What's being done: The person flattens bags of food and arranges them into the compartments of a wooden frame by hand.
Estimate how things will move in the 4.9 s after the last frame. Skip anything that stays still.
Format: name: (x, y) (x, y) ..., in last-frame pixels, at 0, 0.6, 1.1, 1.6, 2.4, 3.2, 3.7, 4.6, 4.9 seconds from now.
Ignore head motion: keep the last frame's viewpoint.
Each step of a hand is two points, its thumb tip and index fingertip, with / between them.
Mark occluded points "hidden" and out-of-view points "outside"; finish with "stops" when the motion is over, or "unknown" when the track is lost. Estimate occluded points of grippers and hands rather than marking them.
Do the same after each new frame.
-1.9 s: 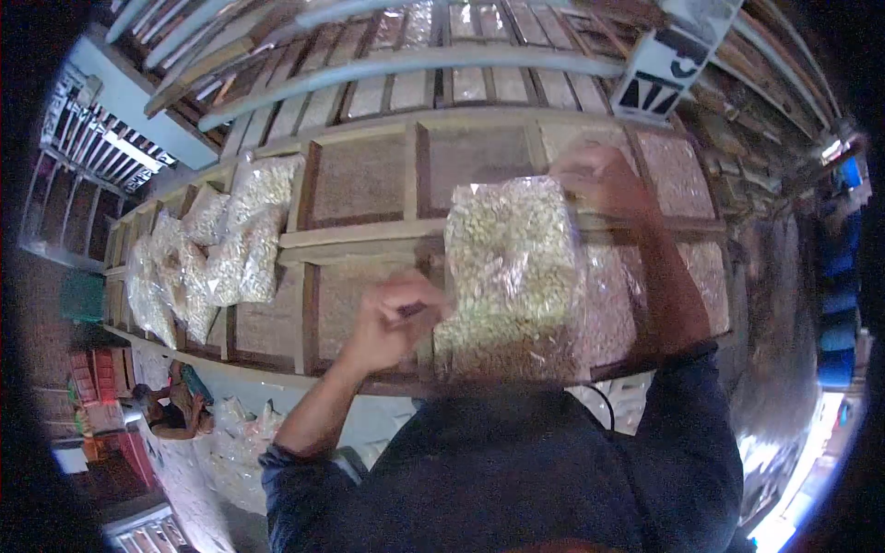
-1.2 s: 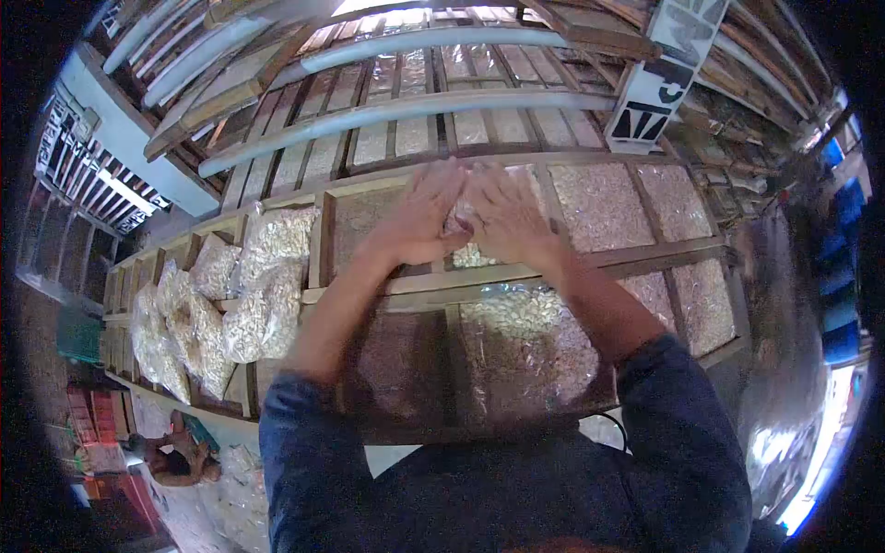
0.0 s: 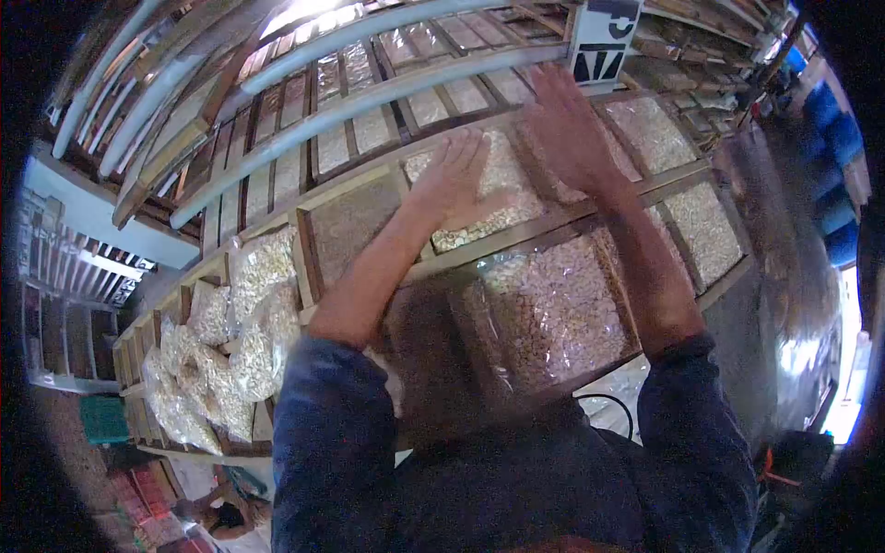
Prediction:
clear bag of soybeans: (546, 315) (546, 315) (546, 315) (562, 312) (549, 316) (558, 316) (552, 325) (382, 384) (382, 382)
left hand: (507, 195)/(481, 135) (456, 242)/(426, 158) (497, 311)/(479, 270) (538, 356)/(510, 344) (486, 278)/(489, 264) (509, 388)/(509, 378) (516, 400)/(516, 389) (365, 416)/(347, 370) (363, 401)/(335, 339)
right hand: (530, 117)/(532, 88) (454, 183)/(458, 140) (597, 246)/(586, 232) (599, 312)/(600, 270) (603, 246)/(595, 237) (630, 348)/(627, 339) (590, 246)/(586, 242) (389, 379)/(366, 343) (379, 398)/(360, 357)

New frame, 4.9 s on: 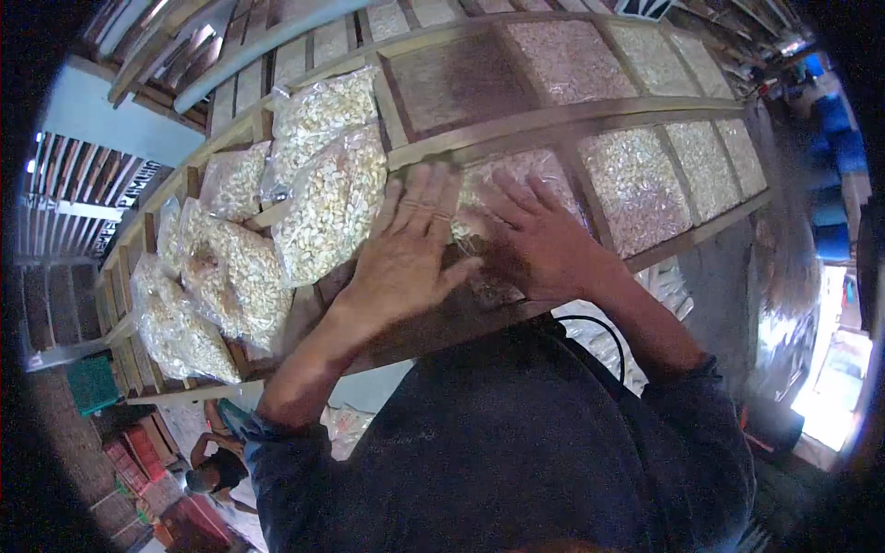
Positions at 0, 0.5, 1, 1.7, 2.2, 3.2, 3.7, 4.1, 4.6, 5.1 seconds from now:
clear bag of soybeans: (519, 224) (520, 226) (640, 187) stops
clear bag of soybeans: (332, 203) (332, 203) (335, 197) (481, 201) (536, 211) (522, 224) (522, 226) (522, 229) (522, 223) (488, 246)
left hand: (480, 258)/(450, 176) (496, 274)/(472, 190) (358, 202)/(321, 145) (428, 224)/(411, 188) (535, 215)/(524, 162) (490, 243)/(462, 172) (443, 174)/(444, 163) (472, 315)/(454, 308) (490, 310)/(484, 296) (435, 344)/(435, 334)
right hand: (489, 258)/(469, 206) (498, 247)/(491, 184) (518, 214)/(531, 152) (505, 238)/(477, 170) (684, 235)/(589, 155) (560, 224)/(544, 189) (571, 144)/(566, 141) (612, 281)/(621, 267) (602, 183)/(597, 174) (537, 160)/(529, 146)

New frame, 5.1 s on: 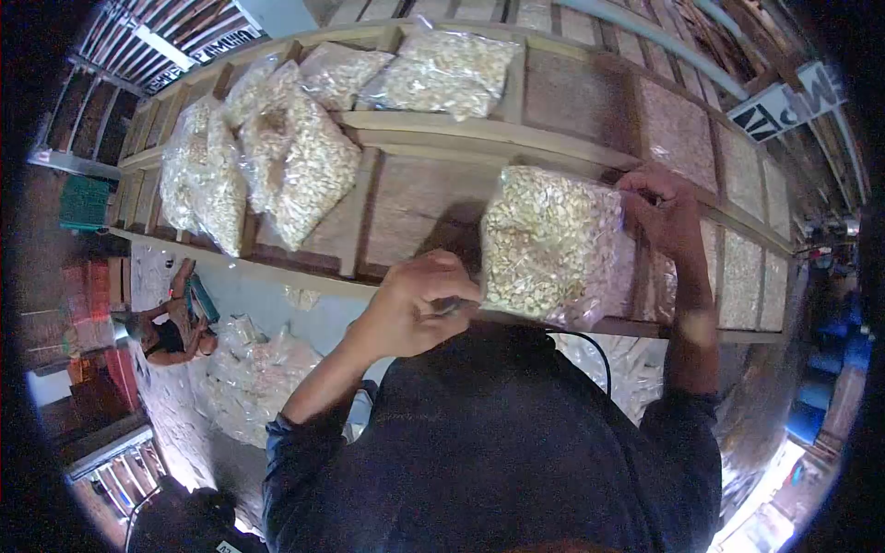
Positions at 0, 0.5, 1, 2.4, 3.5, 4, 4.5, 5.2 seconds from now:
clear bag of soybeans: (550, 246) (440, 222) stops
clear bag of soybeans: (442, 73) (442, 73) (442, 73) (442, 73) (407, 146) (504, 245) (525, 244) (523, 243)
left hand: (464, 308)/(471, 298) (337, 270)/(355, 259) (342, 209)/(350, 150) (385, 248)/(396, 167) (362, 123)/(415, 134) (467, 244)/(490, 226) (437, 191)/(428, 182) (454, 169)/(478, 150)
right hand: (622, 198)/(621, 183) (494, 171)/(491, 144) (389, 224)/(394, 170) (399, 224)/(411, 161) (381, 224)/(379, 204) (525, 237)/(528, 215) (577, 234)/(622, 178) (612, 200)/(604, 169)

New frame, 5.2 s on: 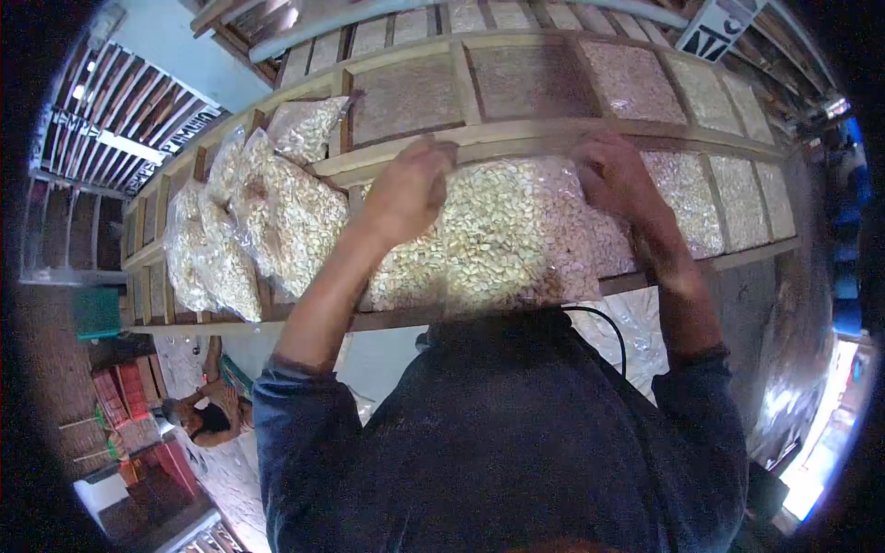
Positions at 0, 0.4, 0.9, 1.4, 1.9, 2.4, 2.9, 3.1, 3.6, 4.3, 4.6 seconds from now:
clear bag of soybeans: (519, 232) (525, 238) (520, 229) (518, 225) (537, 80) (535, 73) (528, 77) stops
left hand: (431, 184)/(448, 160) (449, 209)/(427, 213) (444, 293)/(445, 280) (455, 304)/(458, 290) (484, 131)/(489, 124) (512, 83)/(494, 54) (472, 93)/(459, 33) (459, 97)/(444, 37) (505, 113)/(488, 46) (330, 121)/(324, 90) (319, 113)/(311, 103)
right hand: (587, 165)/(570, 139) (597, 196)/(610, 201) (598, 283)/(601, 276) (572, 162)/(569, 152) (567, 39)/(567, 36) (523, 68)/(518, 38) (498, 81)/(495, 49) (479, 80)/(477, 49) (507, 83)/(508, 50) (478, 84)/(478, 56) (519, 73)/(527, 39)

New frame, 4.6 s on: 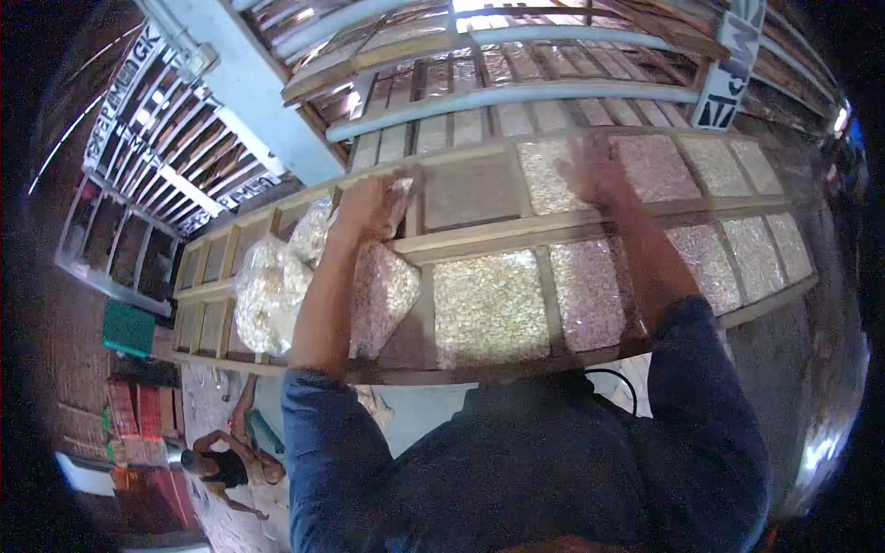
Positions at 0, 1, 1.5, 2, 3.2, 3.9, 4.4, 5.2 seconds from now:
clear bag of soybeans: (380, 207) (497, 293) (557, 298) (510, 283) stops
clear bag of soybeans: (380, 294) (380, 294) (380, 294) (376, 290) (549, 291) (561, 301) (554, 300) (563, 297)
left hand: (399, 197)/(392, 188) (458, 260)/(467, 253) (521, 313)/(506, 312) (371, 253)/(355, 243) (519, 300)/(497, 298) (517, 302)/(500, 286) (540, 310)/(521, 256) (501, 247)/(505, 249)
right hand: (561, 171)/(565, 139) (523, 273)/(516, 244) (610, 259)/(622, 210) (534, 291)/(523, 247) (566, 273)/(571, 207) (599, 292)/(613, 271) (577, 286)/(561, 248) (611, 225)/(605, 223)

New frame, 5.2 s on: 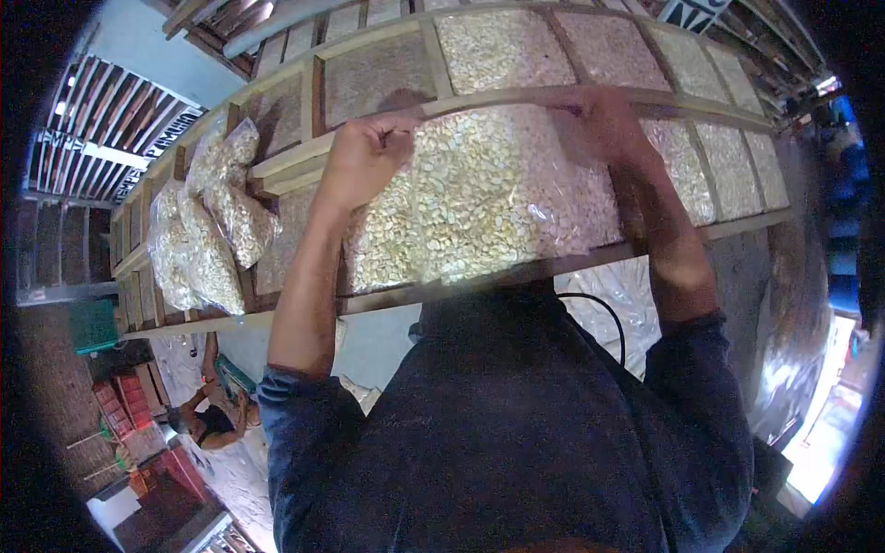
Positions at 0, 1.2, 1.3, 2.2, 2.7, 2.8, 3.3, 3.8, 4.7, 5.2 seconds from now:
clear bag of soybeans: (498, 194) (492, 192) (487, 191) (359, 80) (361, 81) (367, 81) (374, 78) (363, 83) hidden hidden
clear bag of soybeans: (207, 155) (207, 155) (207, 155) (207, 155) (207, 155) (207, 155) (207, 155) (207, 155) (144, 164) (156, 296)
clear bag of soybeans: (246, 224) (246, 224) (246, 224) (246, 224) (246, 224) (246, 224) (246, 224) (246, 224) (241, 223) (260, 115)
left hand: (411, 138)/(417, 139) (435, 271)/(433, 264) (423, 272)/(425, 266) (313, 117)/(317, 116) (343, 108)/(340, 52) (344, 114)/(342, 55) (387, 94)/(392, 35) (345, 124)/(344, 56) (96, 171)/(104, 171) (126, 316)/(126, 314)
right hand: (557, 107)/(549, 104) (546, 110)/(536, 103) (536, 103)/(531, 101) (369, 55)/(358, 26) (322, 64)/(330, 23) (334, 79)/(346, 38) outside (338, 67)/(360, 27) (244, 245)/(215, 204) (258, 103)/(258, 79)

